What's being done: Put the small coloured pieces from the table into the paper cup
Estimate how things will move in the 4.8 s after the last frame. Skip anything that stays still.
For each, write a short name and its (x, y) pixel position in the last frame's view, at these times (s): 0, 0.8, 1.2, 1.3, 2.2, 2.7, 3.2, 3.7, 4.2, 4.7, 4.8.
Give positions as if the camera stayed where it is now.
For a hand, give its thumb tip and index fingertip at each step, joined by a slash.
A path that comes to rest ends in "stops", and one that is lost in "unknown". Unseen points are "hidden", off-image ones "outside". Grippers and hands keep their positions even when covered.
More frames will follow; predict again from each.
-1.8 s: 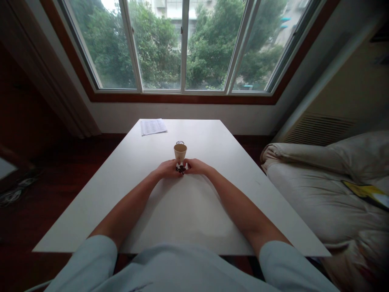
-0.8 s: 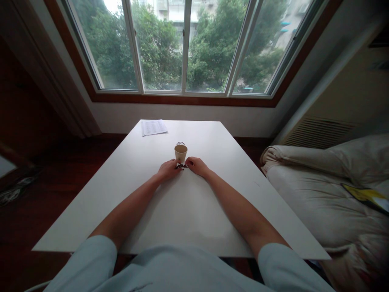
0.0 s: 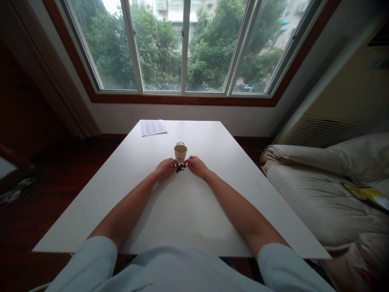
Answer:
small dark red piece: hidden hidden hidden hidden (176, 165) (176, 163) (177, 158) (178, 156) stops
left hand: (174, 167)/(178, 167) (175, 169)/(179, 168) (175, 168)/(177, 168) (175, 168)/(177, 168) (175, 167)/(178, 166) (176, 165)/(177, 165) (176, 161)/(178, 161) (176, 161)/(178, 161) (177, 160)/(178, 160) (176, 157)/(177, 157) (176, 157)/(177, 157)

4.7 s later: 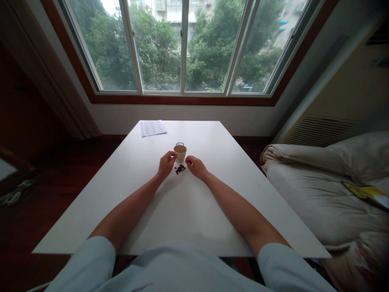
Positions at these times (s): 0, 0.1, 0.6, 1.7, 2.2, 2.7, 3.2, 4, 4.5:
small dark piece: (175, 168) (175, 168) (175, 168) (175, 168) (175, 167) (176, 167) (176, 164) (174, 153) hidden
small dark red piece: hidden hidden hidden hidden hidden hidden (185, 166) (201, 170) (199, 169)
left hand: (176, 157)/(177, 157) (176, 157)/(177, 157) (173, 154)/(177, 148) (173, 161)/(176, 160) (175, 168)/(178, 167) (175, 168)/(177, 169) (176, 165)/(177, 166) (174, 154)/(175, 153) (175, 152)/(176, 151)
right hand: (189, 163)/(187, 164) (189, 163)/(187, 163) (189, 163)/(187, 164) (192, 152)/(189, 149) (191, 150)/(188, 147) (188, 167)/(186, 166) (187, 168)/(186, 167) (198, 165)/(195, 166) (201, 172)/(201, 170)

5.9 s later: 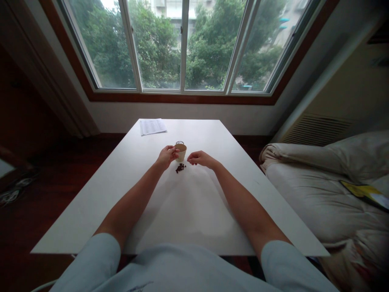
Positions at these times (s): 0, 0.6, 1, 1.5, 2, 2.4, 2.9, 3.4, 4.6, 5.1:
small dark red piece: (188, 161) (187, 152) hidden hidden hidden hidden hidden hidden hidden hidden
left hand: (176, 149)/(175, 148) (172, 152)/(173, 149) (172, 157)/(173, 155) (175, 159)/(177, 158) (178, 161)/(179, 162) (178, 173)/(181, 166) (175, 167)/(177, 166) (173, 166)/(176, 164) (171, 163)/(174, 163) (171, 160)/(173, 160)
right hand: (191, 162)/(188, 162) (188, 153)/(188, 152) (189, 150)/(188, 146) (190, 150)/(187, 146) (191, 152)/(189, 151) (188, 167)/(185, 165) (190, 164)/(189, 163) (191, 162)/(190, 161) (191, 160)/(189, 159) (193, 159)/(191, 157)

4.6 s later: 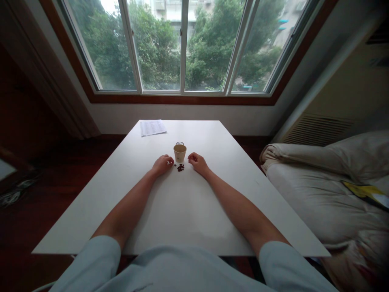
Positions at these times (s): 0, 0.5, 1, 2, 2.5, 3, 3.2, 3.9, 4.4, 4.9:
small dark red piece: (173, 161) (172, 159) (173, 156) (175, 156) (174, 152) hidden hidden hidden hidden hidden
small dark red piece: hidden hidden hidden hidden hidden hidden (184, 164) (184, 163) (186, 160) (188, 154)
left hand: (171, 164)/(174, 164) (171, 161)/(173, 161) (171, 157)/(173, 158) (173, 158)/(175, 157) (172, 155)/(174, 155) (174, 156)/(176, 150) (176, 159)/(178, 149) (174, 158)/(177, 150) (172, 161)/(175, 161) (173, 166)/(177, 166)

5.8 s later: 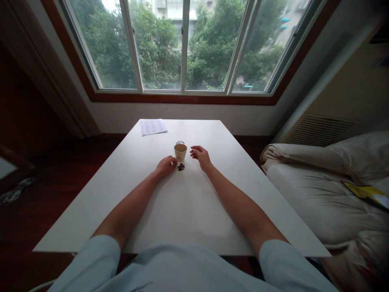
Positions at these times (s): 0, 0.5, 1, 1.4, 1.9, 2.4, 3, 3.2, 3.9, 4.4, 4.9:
small dark red piece: (176, 164) (176, 159) (173, 150) (175, 148) hidden hidden hidden hidden hidden hidden hidden
small dark piece: (175, 165) (175, 165) (175, 165) (175, 165) (175, 165) (175, 165) (175, 164) (175, 164) (175, 164) (174, 161) (174, 153)
small dark red piece: hidden hidden hidden hidden (182, 165) (183, 165) (188, 154) (187, 152) hidden hidden hidden
left hand: (175, 165)/(177, 165) (175, 161)/(177, 161) (173, 151)/(173, 150) (175, 148)/(175, 148) (176, 148)/(177, 145) (170, 152)/(173, 151) (174, 164)/(176, 165) (174, 166)/(176, 166) (174, 165)/(176, 166) (174, 162)/(176, 163) (174, 153)/(173, 152)
right hand: (194, 151)/(192, 149) (188, 164)/(184, 163) (187, 166)/(184, 165) (186, 166)/(184, 165) (186, 166)/(183, 165) (186, 166)/(184, 166) (189, 152)/(191, 152) (189, 151)/(190, 151) (189, 149)/(189, 147) (192, 155)/(191, 154) (189, 159)/(187, 158)

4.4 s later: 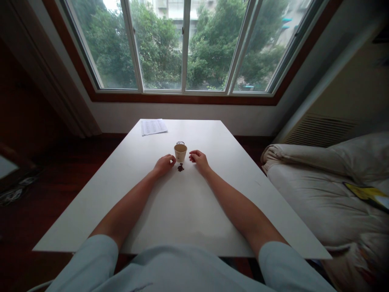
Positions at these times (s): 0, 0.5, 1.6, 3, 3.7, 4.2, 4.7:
small dark piece: (174, 161) (174, 153) (175, 150) hidden hidden hidden hidden
small dark red piece: hidden hidden (183, 164) (183, 160) (186, 152) hidden hidden
left hand: (174, 162)/(176, 164) (174, 153)/(173, 152) (175, 150)/(173, 149) (176, 164)/(177, 163) (174, 164)/(175, 164) (174, 163)/(177, 162) (174, 160)/(176, 160)
right hand: (192, 155)/(191, 154) (189, 159)/(187, 158) (185, 164)/(182, 163) (186, 161)/(184, 160) (189, 154)/(185, 153) (188, 155)/(184, 148) (191, 154)/(188, 149)

